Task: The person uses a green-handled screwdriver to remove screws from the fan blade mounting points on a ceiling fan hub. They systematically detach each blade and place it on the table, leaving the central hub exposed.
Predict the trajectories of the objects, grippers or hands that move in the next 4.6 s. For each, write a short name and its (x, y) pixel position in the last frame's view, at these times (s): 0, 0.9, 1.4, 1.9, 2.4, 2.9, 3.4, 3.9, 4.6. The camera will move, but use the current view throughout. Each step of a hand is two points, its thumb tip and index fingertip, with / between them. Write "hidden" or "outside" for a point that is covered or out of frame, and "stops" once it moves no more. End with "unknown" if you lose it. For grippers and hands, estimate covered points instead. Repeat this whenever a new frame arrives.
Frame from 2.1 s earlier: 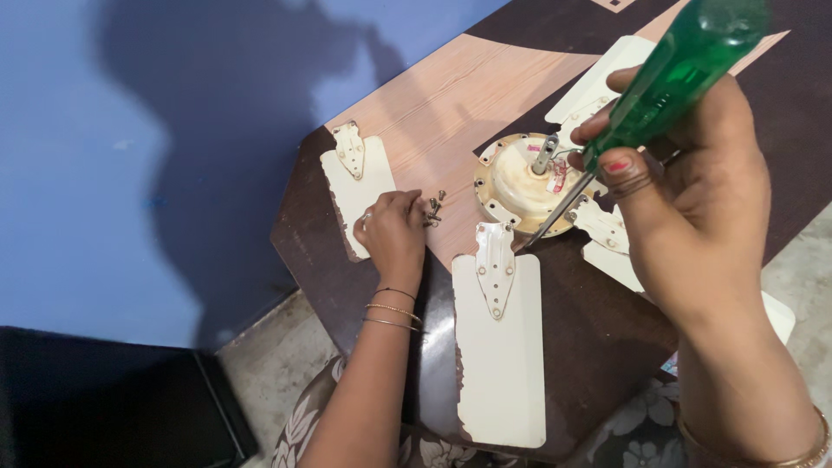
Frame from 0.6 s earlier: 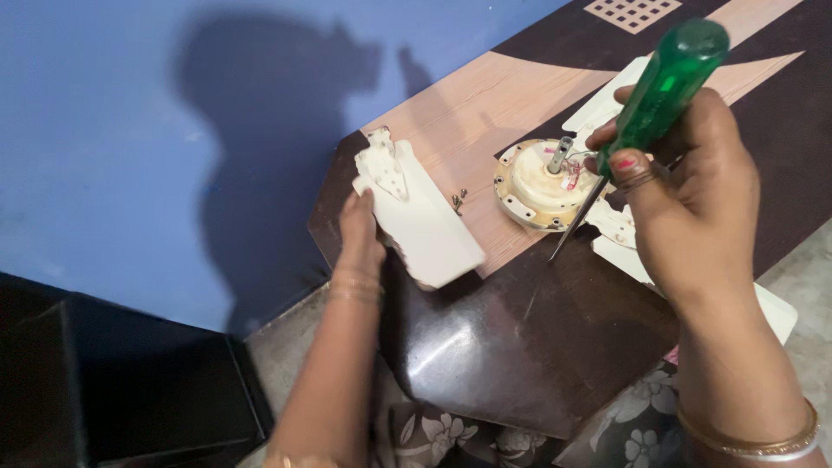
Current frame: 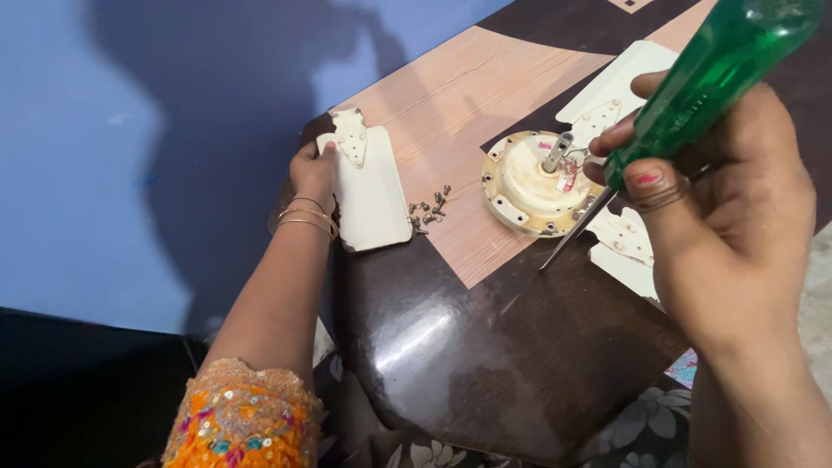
green-handled screwdriver: (634, 153) (749, 148) outside outside outside (768, 150) (690, 156) (667, 160) (649, 122)
cream fan blade: (636, 266) (636, 266) (636, 266) (676, 273) (612, 318) (489, 326) (492, 340) (508, 331) (505, 336)
cream fan blade: (616, 91) (616, 91) (616, 91) (616, 91) (666, 145) (670, 218) (644, 225) stops
left hand: (331, 147)/(330, 147) (482, 200)/(495, 179) (553, 259)/(583, 221) (594, 240)/(582, 228) (533, 242)/(540, 235) (473, 228)/(489, 225) (507, 238)/(489, 215) (518, 227)/(512, 218) (513, 226)/(505, 222)
right hand: (627, 153)/(658, 88) (762, 129)/(823, 50) outside outside outside (794, 143)/outside (696, 170)/(767, 103) (690, 192)/(708, 136) (641, 139)/(721, 60)

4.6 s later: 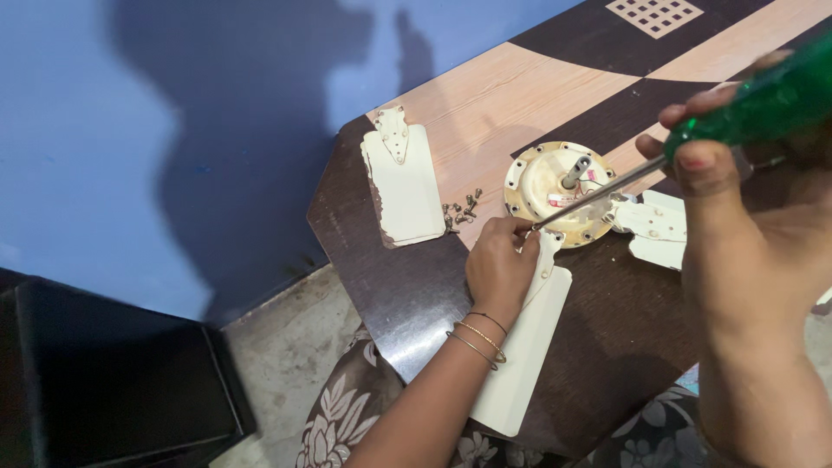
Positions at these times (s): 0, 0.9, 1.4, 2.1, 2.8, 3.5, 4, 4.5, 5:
green-handled screwdriver: (689, 143) (633, 88) (631, 89) (618, 120) (597, 95) (619, 96) (636, 108) (605, 93) (746, 155)
right hand: (685, 157)/(754, 93) (626, 50)/(644, 3) (663, 79)/(644, 56) (572, 121)/(657, 68) (606, 80)/(611, 15) (587, 95)/(626, 63) (610, 81)/(691, 11) (601, 77)/(620, 24) (799, 166)/(809, 94)

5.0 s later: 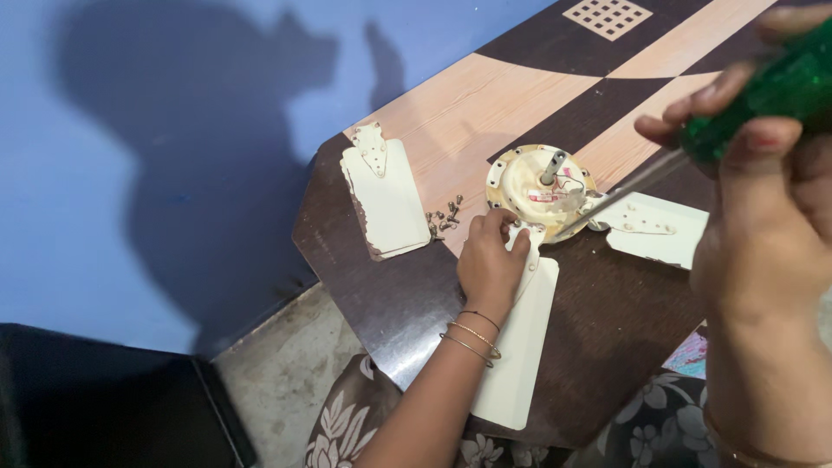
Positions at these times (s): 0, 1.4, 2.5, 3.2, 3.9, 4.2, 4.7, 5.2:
green-handled screwdriver: (705, 138) (695, 183) (731, 175) (738, 174) (734, 176) (733, 177) (732, 177) (727, 186)
small metal screw: (515, 225) (519, 226) (519, 225) (520, 225) (520, 226) (521, 228) (520, 223) (445, 219)
left hand: (526, 233)/(512, 223) (527, 235)/(517, 224) (523, 230)/(515, 227) (524, 230)/(514, 228) (524, 230)/(510, 230) (525, 236)/(520, 223) (522, 224)/(507, 222) (439, 213)/(446, 209)
right hand: (751, 144)/(755, 79) (713, 188)/(723, 134) (765, 183)/(771, 125) (771, 181)/(779, 122) (764, 183)/(776, 124) (766, 177)/(773, 125) (767, 182)/(773, 125) (760, 179)/(767, 126)

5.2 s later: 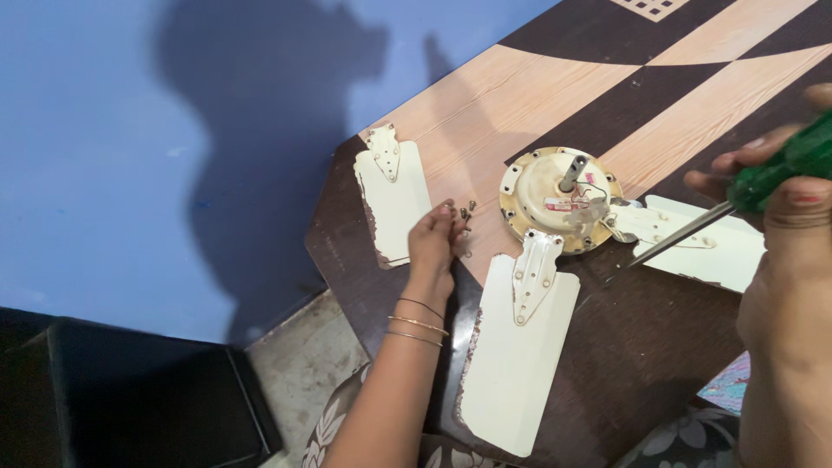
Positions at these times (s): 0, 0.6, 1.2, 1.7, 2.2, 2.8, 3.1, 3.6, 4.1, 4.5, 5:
green-handled screwdriver: (751, 190) (738, 190) (746, 223) (475, 281) (695, 182) (821, 159) (795, 161) (805, 170) outside outside outside
cream fan blade: (517, 346) (517, 346) (517, 346) (517, 346) (517, 346) (417, 242) (387, 200) stops
cream fan blade: (702, 244) (702, 244) (702, 244) (702, 244) (702, 244) (702, 244) (702, 244) (702, 244) (702, 244) (702, 244) (762, 290)
left hand: (446, 210)/(455, 206) (438, 222)/(435, 215) (511, 211)/(522, 253) (472, 196)/(496, 206) (514, 249)/(481, 227) (400, 189)/(384, 189) (357, 152)/(342, 162) (370, 166)/(342, 151) (506, 197)/(514, 168) (606, 266)/(619, 199) (631, 268)/(638, 250)
right hand: (790, 184)/(806, 118) (771, 199)/(791, 124) (795, 264)/(821, 191) (490, 303)/(463, 290) (704, 213)/(736, 189) outside outside outside outside outside outside

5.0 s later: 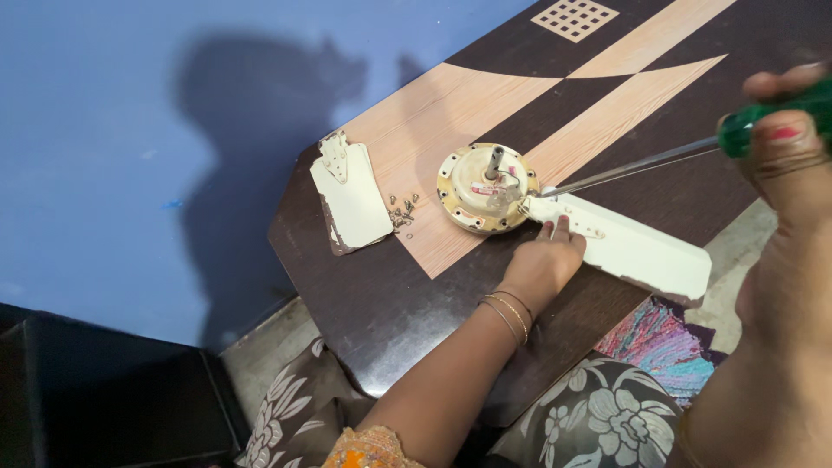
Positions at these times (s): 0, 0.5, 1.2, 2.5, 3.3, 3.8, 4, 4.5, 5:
green-handled screwdriver: (741, 134) (690, 169) (593, 159) (557, 100) (543, 94) (540, 92) (530, 98) (527, 90) (535, 90)
cream fan blade: (624, 246) (601, 306) (416, 320) (407, 310) stops
left hand: (561, 251)/(568, 235) (524, 260)/(531, 251) (453, 243)/(454, 223) (498, 259)/(480, 212) stops
right hand: (782, 123)/(789, 92) (678, 174)/(761, 127) (579, 157)/(648, 125) (528, 116)/(562, 88) (504, 122)/(587, 56) (504, 120)/(576, 42) (498, 126)/(574, 45) (488, 118)/(563, 41) (498, 114)/(570, 48)

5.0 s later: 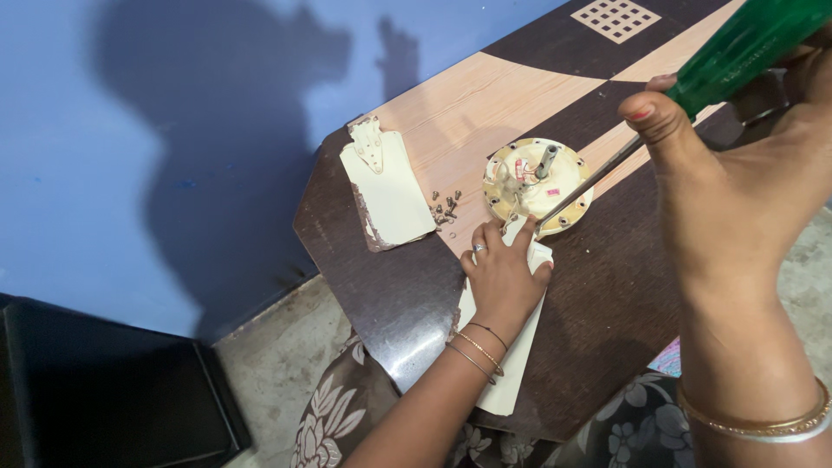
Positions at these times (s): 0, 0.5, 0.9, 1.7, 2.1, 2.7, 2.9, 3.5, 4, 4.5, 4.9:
green-handled screwdriver: (679, 101) (681, 95) (683, 95) (661, 93) (693, 118) (629, 96) (595, 100) (669, 124) (651, 111) (651, 97) (682, 169)
right hand: (630, 124)/(728, 56) (631, 121)/(725, 57) (624, 121)/(754, 39) (620, 113)/(701, 55) (658, 117)/(717, 71) (594, 108)/(626, 51) (587, 98)/(583, 46) (685, 119)/(724, 58) (631, 112)/(687, 59) (659, 89)/(706, 11) (678, 166)/(722, 116)

